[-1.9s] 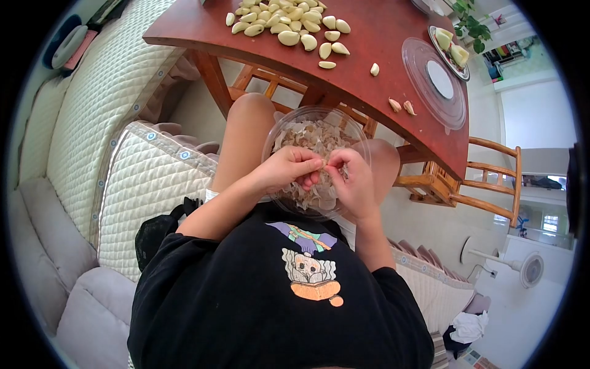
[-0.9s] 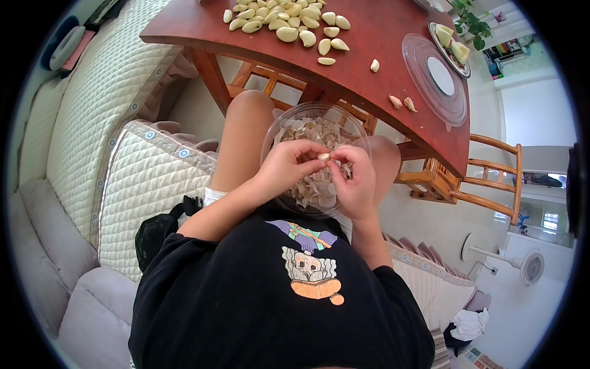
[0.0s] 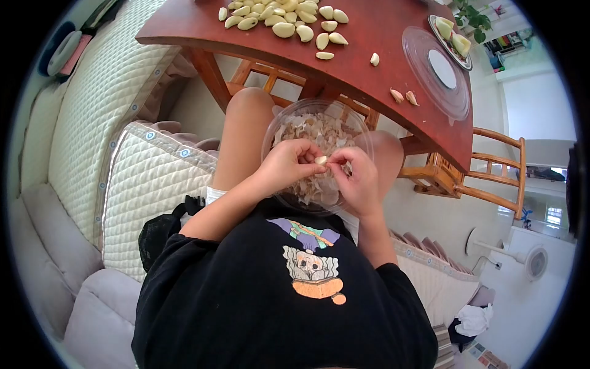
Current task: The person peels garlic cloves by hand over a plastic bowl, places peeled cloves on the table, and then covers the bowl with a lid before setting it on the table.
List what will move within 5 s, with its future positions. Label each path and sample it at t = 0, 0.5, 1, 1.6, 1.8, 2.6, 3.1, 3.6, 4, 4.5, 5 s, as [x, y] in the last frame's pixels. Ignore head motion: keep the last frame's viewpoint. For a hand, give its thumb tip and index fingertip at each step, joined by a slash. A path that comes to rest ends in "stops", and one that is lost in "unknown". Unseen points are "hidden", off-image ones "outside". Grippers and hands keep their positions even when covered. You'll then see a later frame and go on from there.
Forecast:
garlic clove: [321, 160] [317, 153] [314, 147] [323, 156] [322, 157] [325, 163] [323, 158] [322, 154] [321, 150] [325, 156] [325, 164]
left hand: [322, 169]/[320, 160] [319, 149]/[321, 160] [307, 137]/[317, 145] [320, 161]/[323, 149] [320, 165]/[323, 152] [322, 162]/[326, 164] [319, 157]/[322, 160] [315, 148]/[325, 150] [309, 144]/[322, 146] [321, 161]/[326, 149] [323, 169]/[326, 162]
right hand: [332, 166]/[337, 158] [330, 172]/[333, 169] [345, 165]/[349, 159] [331, 164]/[336, 153] [330, 163]/[333, 154] [330, 168]/[333, 158] [327, 164]/[332, 157] [333, 164]/[340, 164] [341, 162]/[349, 163] [334, 160]/[338, 156] [331, 163]/[330, 169]

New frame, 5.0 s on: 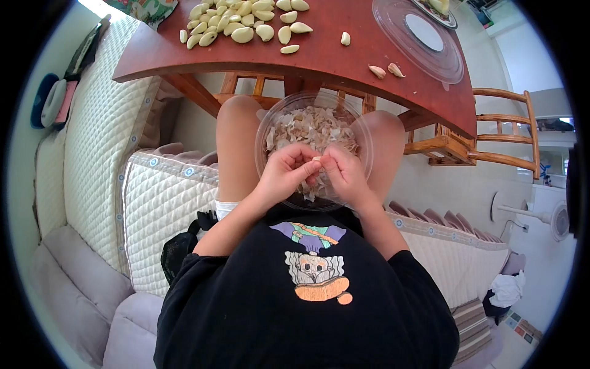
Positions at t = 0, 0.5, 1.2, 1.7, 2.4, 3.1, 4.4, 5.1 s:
garlic clove: [317, 160] [317, 157] [315, 161] [308, 154] [310, 156] [308, 155] [310, 158] [220, 45]
left hand: [316, 164]/[319, 157] [311, 158]/[317, 153] [309, 162]/[311, 148] [306, 160]/[311, 143] [305, 159]/[314, 147] [309, 160]/[308, 150] [307, 165]/[306, 148] [221, 50]/[210, 49]
right hand: [322, 157]/[325, 163] [329, 146]/[315, 162] [323, 146]/[326, 151] [324, 144]/[328, 142] [322, 151]/[324, 147] [318, 157]/[320, 152] [325, 151]/[328, 149] [328, 156]/[331, 150]

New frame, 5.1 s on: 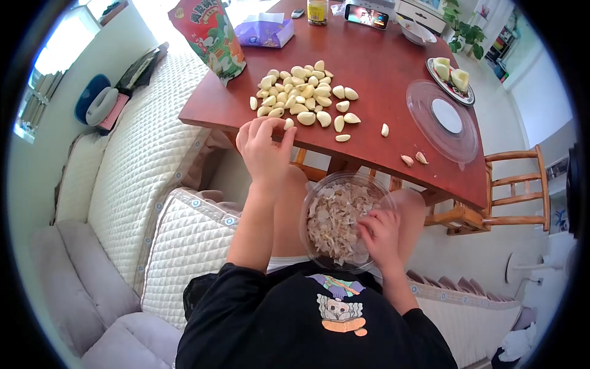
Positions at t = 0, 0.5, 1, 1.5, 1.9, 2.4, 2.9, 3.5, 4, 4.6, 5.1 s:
garlic clove: [421, 158] [421, 158] [425, 160] [357, 224] [353, 228] [352, 235] [338, 214] [340, 219] [347, 228] [350, 235] [353, 241]
left hand: [290, 129]/[282, 126] [294, 134]/[292, 133] [353, 239]/[353, 234] [354, 229]/[359, 214] [351, 231]/[353, 224] [349, 237]/[351, 232] [339, 217]/[345, 211] [340, 224]/[344, 217] [344, 226]/[345, 223] [349, 234]/[350, 230] [350, 242]/[353, 244]
right hand: [361, 227]/[363, 222] [388, 213]/[391, 211] [426, 164]/[430, 155] [362, 230]/[362, 221] [359, 233]/[359, 229] [357, 236]/[358, 236] [362, 228]/[363, 227] [361, 228]/[363, 225] [355, 233]/[358, 231] [354, 235]/[359, 235] [358, 232]/[356, 242]

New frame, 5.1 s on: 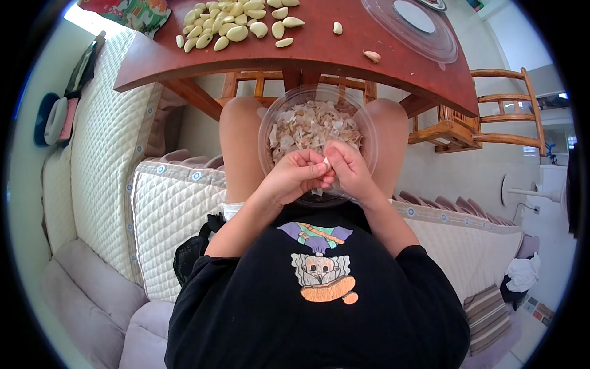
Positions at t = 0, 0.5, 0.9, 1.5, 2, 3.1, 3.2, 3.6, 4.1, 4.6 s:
garlic clove: [326, 162] [324, 156] [322, 152] [324, 161] hidden [313, 149] [310, 148] [309, 146] [305, 144] [317, 153]
left hand: [322, 163]/[326, 166] [321, 163]/[320, 158] [321, 157]/[316, 151] [319, 166]/[316, 161] [315, 157]/[319, 163] [303, 150]/[309, 148] [302, 149]/[307, 146] [303, 147]/[310, 140] [297, 144]/[304, 140] [312, 156]/[314, 152]
right hand: [329, 150]/[329, 163] [323, 153]/[329, 160] [324, 147]/[328, 157] [326, 149]/[329, 173] [319, 167]/[328, 166] [325, 154]/[325, 160] [325, 156]/[328, 161] [325, 159]/[331, 163] [332, 149]/[338, 149] [321, 159]/[319, 145]

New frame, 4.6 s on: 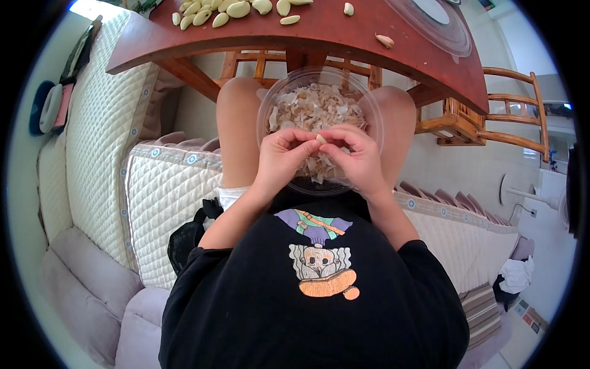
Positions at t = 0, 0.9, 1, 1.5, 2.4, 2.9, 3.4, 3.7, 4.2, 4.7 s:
left hand: [315, 142]/[317, 138] [311, 133]/[311, 129] [316, 138]/[316, 128] [321, 146]/[322, 135] [319, 143]/[319, 139] [316, 140]/[319, 138] [315, 143]/[314, 142] [316, 146]/[316, 142] [316, 146]/[316, 142] [306, 134]/[307, 138]
right hand: [325, 146]/[323, 131] [341, 131]/[323, 120] [337, 133]/[323, 121] [335, 136]/[322, 126] [324, 146]/[323, 136] [328, 144]/[327, 133] [326, 145]/[325, 137] [329, 143]/[326, 133] [326, 145]/[326, 138] [325, 147]/[325, 138]

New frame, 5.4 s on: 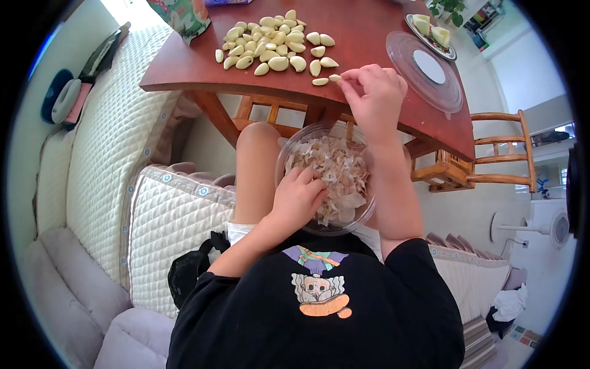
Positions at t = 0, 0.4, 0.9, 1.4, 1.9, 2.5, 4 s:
garlic clove: [392, 105] [392, 105] [381, 134] [334, 192] hidden hidden [332, 181]
left hand: [323, 192]/[321, 189] [322, 190]/[322, 185] [325, 193]/[326, 185] [328, 188]/[329, 196] [339, 185]/[333, 188] [334, 177]/[331, 187] [327, 178]/[327, 180]
right hand: [342, 81]/[348, 78] [404, 92]/[405, 87] [381, 136]/[385, 130] [336, 198]/[342, 193] [344, 170]/[334, 188] [338, 178]/[332, 188] [336, 186]/[340, 178]

